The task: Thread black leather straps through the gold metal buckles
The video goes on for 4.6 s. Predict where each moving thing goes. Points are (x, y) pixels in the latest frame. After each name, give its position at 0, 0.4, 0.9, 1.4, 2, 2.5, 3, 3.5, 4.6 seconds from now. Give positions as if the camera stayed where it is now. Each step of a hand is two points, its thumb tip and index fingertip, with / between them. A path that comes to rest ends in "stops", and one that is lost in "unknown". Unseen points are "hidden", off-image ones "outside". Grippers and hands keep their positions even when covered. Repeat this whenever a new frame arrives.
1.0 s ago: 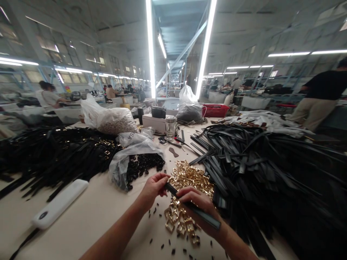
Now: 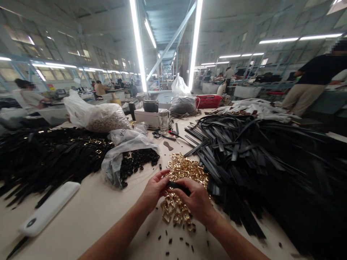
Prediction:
gold metal buckle: (169, 183) (172, 186) (177, 187) (174, 185) (173, 183) (172, 181) (176, 179) (175, 180) hidden
small black loop: hidden hidden hidden hidden hidden hidden hidden (169, 175) (178, 186)
left hand: (171, 177)/(170, 172) (172, 180)/(174, 177) (176, 187)/(179, 188) (171, 182)/(169, 178) (173, 182)/(171, 171) (167, 175)/(169, 172) (155, 166)/(157, 165) (167, 172)/(165, 175) (180, 188)/(176, 188)
right hand: (174, 189)/(174, 185) (178, 189)/(179, 193) (178, 190)/(179, 192) (180, 186)/(184, 193) (176, 189)/(176, 186) (181, 185)/(184, 191) (185, 182)/(187, 187) (182, 183)/(184, 187) (176, 192)/(176, 185)

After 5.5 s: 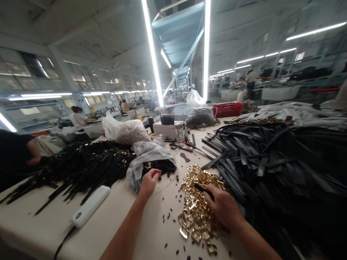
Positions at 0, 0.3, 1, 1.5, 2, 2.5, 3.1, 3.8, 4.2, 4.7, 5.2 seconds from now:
black leather strap: (205, 191) (204, 191) (204, 192) (204, 190) (204, 191) (203, 191) (206, 208) (207, 206) (204, 204) (205, 199) (203, 197)
gold metal buckle: (195, 186) (195, 185) (195, 186) (195, 185) (195, 185) (195, 185) hidden hidden (187, 187) (190, 186) (191, 191)
pile of small black loops: (161, 167) (161, 167) (166, 167) (166, 181) (159, 180) stops
small black loop: hidden hidden hidden hidden hidden hidden (188, 191) (191, 189) (192, 191) (195, 189) (195, 193)
left hand: (159, 173)/(162, 172) (158, 166)/(159, 162) (171, 157)/(167, 157) (167, 175)/(166, 175) (182, 216)/(181, 214) (182, 210)/(186, 210) (191, 187)/(189, 186) (187, 185)/(187, 184) (185, 183)/(183, 183) (189, 186)/(187, 186) (190, 188)/(189, 187)
right hand: (206, 192)/(206, 195) (206, 192)/(206, 196) (206, 193)/(205, 196) (204, 192)/(206, 195) (204, 193)/(206, 195) (205, 193)/(206, 195) (197, 196)/(200, 203) (198, 193)/(201, 201) (197, 195)/(201, 203) (199, 193)/(201, 200) (200, 197)/(203, 205)

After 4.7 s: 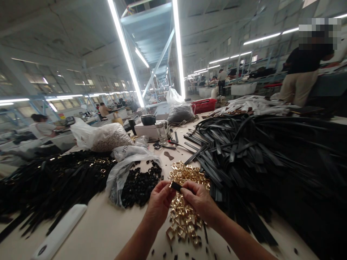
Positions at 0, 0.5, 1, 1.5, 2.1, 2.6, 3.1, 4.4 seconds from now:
black leather strap: (185, 194) (184, 192) (185, 193) (179, 193) (181, 192) (183, 190) (180, 195) (180, 179)
left hand: (170, 185)/(169, 184) (171, 186)/(170, 185) (178, 193)/(177, 193) (174, 191)/(171, 192) (177, 191)/(175, 192) (179, 195)/(181, 189) (178, 196)/(179, 192) (179, 193)/(179, 193)
right hand: (180, 189)/(182, 196) (181, 192)/(185, 200) (182, 195)/(182, 201) (185, 197)/(185, 203) (181, 196)/(182, 202) (183, 191)/(186, 197) (180, 195)/(185, 202) (180, 188)/(176, 186)

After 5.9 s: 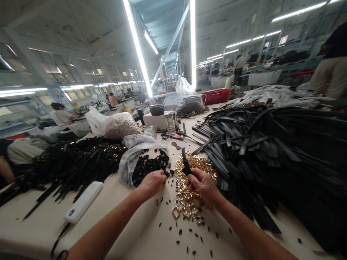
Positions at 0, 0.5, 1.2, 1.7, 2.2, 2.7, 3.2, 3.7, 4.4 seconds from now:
black leather strap: (187, 168) (186, 169) (184, 170) (184, 169) (183, 171) (182, 171) (183, 170) (179, 174) (180, 172)
right hand: (187, 175)/(188, 180) (186, 176)/(188, 181) (186, 178)/(188, 183) (186, 177)/(186, 181) (185, 178)/(185, 183) (184, 181)/(183, 184) (186, 177)/(186, 182) (185, 180)/(188, 188) (185, 177)/(185, 185)

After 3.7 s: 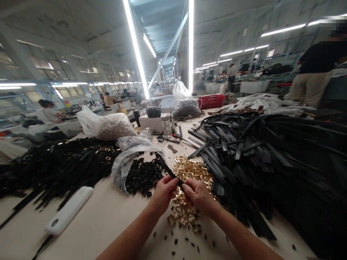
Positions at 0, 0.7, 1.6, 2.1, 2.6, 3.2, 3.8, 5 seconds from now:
black leather strap: hidden hidden hidden hidden hidden (196, 164) (185, 179) (189, 187)
gold metal buckle: hidden hidden hidden hidden hidden hidden (168, 176) (184, 182)
left hand: (178, 179)/(178, 179) (181, 183)/(179, 181) (181, 182)/(181, 179) (119, 146)/(118, 150) (160, 169)/(154, 160) (171, 173)/(167, 167) (170, 175)/(169, 176) (183, 186)/(185, 184)

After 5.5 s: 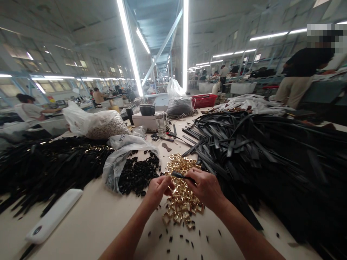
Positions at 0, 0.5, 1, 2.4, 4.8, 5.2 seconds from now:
black leather strap: (184, 177) (181, 183) (182, 180) (182, 181) hidden hidden
gold metal buckle: (172, 173) (174, 181) (175, 177) (174, 178) hidden hidden
left hand: (170, 177)/(174, 189) (174, 179)/(173, 184) (144, 169)/(145, 169) (151, 165)/(147, 168) unknown
right hand: (186, 178)/(186, 181) (176, 185)/(176, 181) (182, 180)/(185, 183) (182, 180)/(183, 183) unknown

